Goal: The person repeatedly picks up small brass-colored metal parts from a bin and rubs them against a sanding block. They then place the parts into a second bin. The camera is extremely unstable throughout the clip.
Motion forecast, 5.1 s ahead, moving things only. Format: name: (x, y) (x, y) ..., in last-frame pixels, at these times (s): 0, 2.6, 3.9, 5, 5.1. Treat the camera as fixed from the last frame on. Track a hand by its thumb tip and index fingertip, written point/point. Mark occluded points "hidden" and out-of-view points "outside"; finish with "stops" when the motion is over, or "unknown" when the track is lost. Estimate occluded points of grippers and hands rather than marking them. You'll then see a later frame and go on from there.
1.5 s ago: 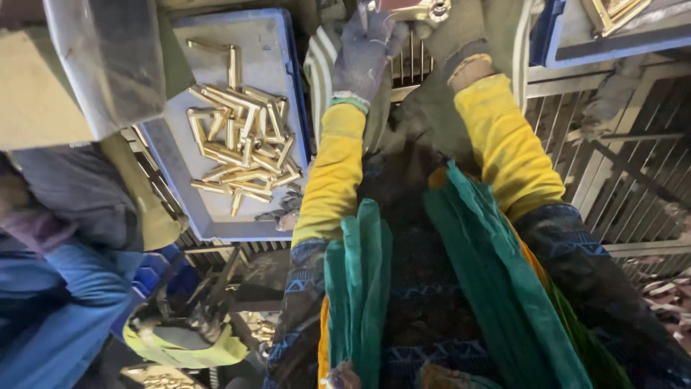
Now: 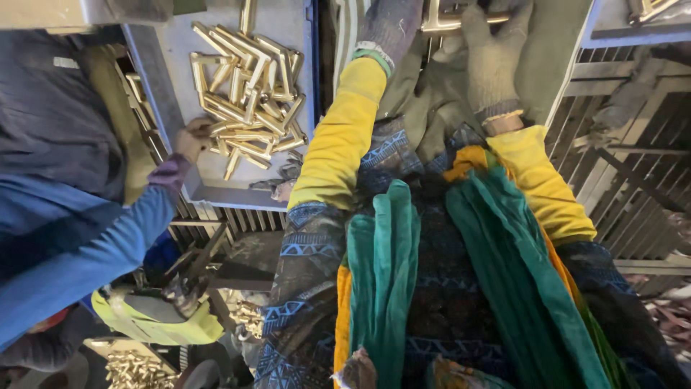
L-shaped brass handle: hidden hidden outside (503, 12) outside
left hand: (415, 7)/(412, 3) (276, 96)/(276, 86) outside (435, 22)/outside (436, 4)/outside
right hand: (469, 10)/outside outside outside (471, 7)/outside outside

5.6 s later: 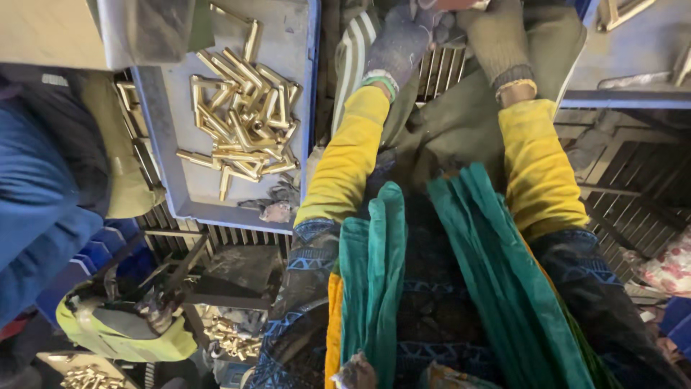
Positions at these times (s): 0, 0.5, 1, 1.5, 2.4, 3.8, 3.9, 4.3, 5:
L-shaped brass handle: (466, 4) (421, 21) (417, 7) (436, 8) (495, 64) outside outside outside (451, 0)
left hand: (440, 6)/(440, 12) (435, 18)/(435, 15) (424, 13)/(429, 14) (417, 11)/(421, 13) (433, 73)/(425, 33) outside/(424, 1) outside/(418, 7) (428, 9)/(427, 3) (428, 29)/outside
right hand: (467, 10)/(471, 11) (459, 6)/(464, 1) (456, 11)/(455, 6) (453, 6)/outside (470, 70)/(467, 55) outside outside outside outside

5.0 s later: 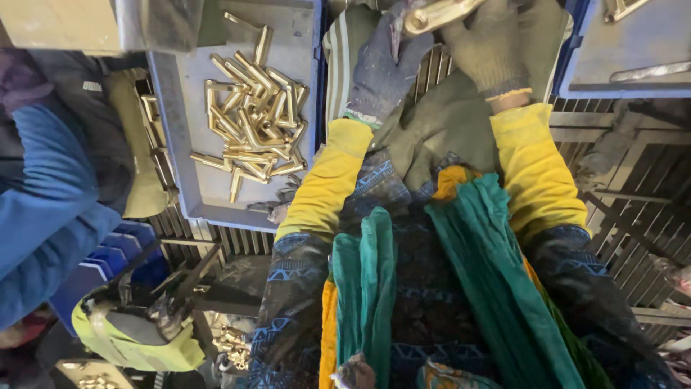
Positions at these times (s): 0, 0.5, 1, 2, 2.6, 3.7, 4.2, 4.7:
L-shaped brass handle: (448, 12) (439, 18) (488, 69) outside (452, 4) (497, 75) (475, 19) (444, 21)
left hand: (427, 40)/(404, 4) (411, 14)/(410, 12) (429, 91)/(423, 43) (426, 19)/(422, 6) (423, 3)/(416, 5) (446, 77)/(451, 39) (446, 13)/(449, 22) (418, 22)/(410, 31)
right hand: (443, 12)/(460, 3) (441, 14)/outside (471, 71)/(475, 61) (469, 6)/outside (444, 2)/outside (510, 47)/(540, 9) (473, 28)/(488, 9) (439, 9)/outside

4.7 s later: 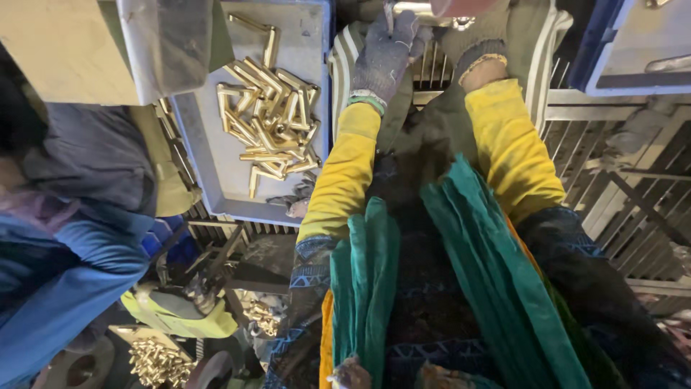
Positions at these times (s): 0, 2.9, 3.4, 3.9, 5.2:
L-shaped brass handle: (659, 2) hidden hidden outside (457, 7)
left hand: (408, 20)/(402, 27) (206, 168)/(215, 161) (263, 139)/(262, 140) (276, 127)/(282, 126) (426, 14)/(426, 7)

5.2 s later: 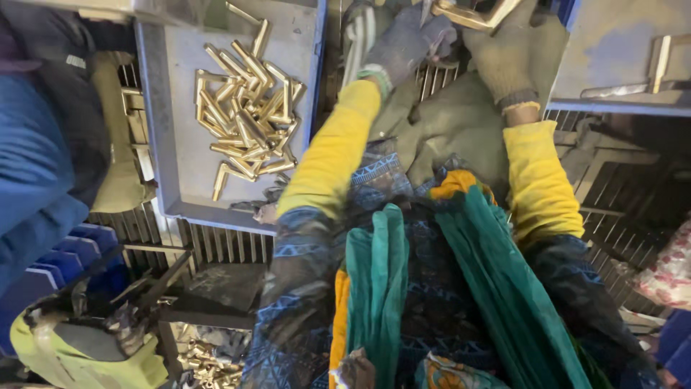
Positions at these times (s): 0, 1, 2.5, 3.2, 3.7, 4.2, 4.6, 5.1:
L-shaped brass handle: (484, 18) (427, 15) (423, 38) (443, 25) (419, 25) (483, 53) (436, 21) (486, 68)
left hand: (448, 29)/(446, 27) (429, 19)/(429, 26) (435, 40)/(436, 40) (430, 33)/(434, 41) (422, 30)/(423, 34) (438, 86)/(423, 40) (415, 22)/(417, 23) (438, 67)/(440, 39)
right hand: (469, 26)/outside (454, 15)/outside (455, 38)/(469, 19) (454, 22)/(461, 20) (444, 29)/(444, 19) (456, 61)/(464, 53) (441, 26)/(455, 4) (465, 75)/(491, 32)

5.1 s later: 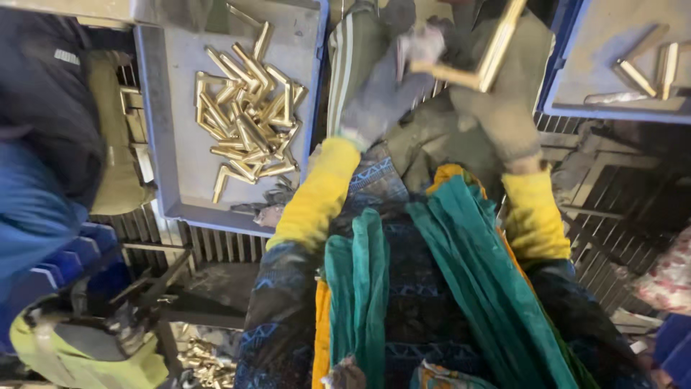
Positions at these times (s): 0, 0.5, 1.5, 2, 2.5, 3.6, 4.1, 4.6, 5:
L-shaped brass handle: (480, 73) (482, 20) (423, 24) (475, 47) (448, 59) hidden hidden hidden hidden
L-shaped brass handle: (631, 69) (631, 69) (631, 69) (631, 69) (631, 69) hidden hidden (510, 136) (451, 114)
left hand: (430, 71)/(433, 41) (451, 17)/(453, 29) (403, 20)/(403, 27) (438, 25)/(444, 29) (417, 36)/(419, 25) (283, 96)/(265, 83) (180, 118)/(181, 113) (397, 137)/(398, 113) (398, 95)/(409, 95)
right hand: (458, 79)/(487, 35) (480, 36)/(499, 10) (422, 32)/(438, 15) (508, 23)/(503, 36) (464, 60)/(488, 50) unknown

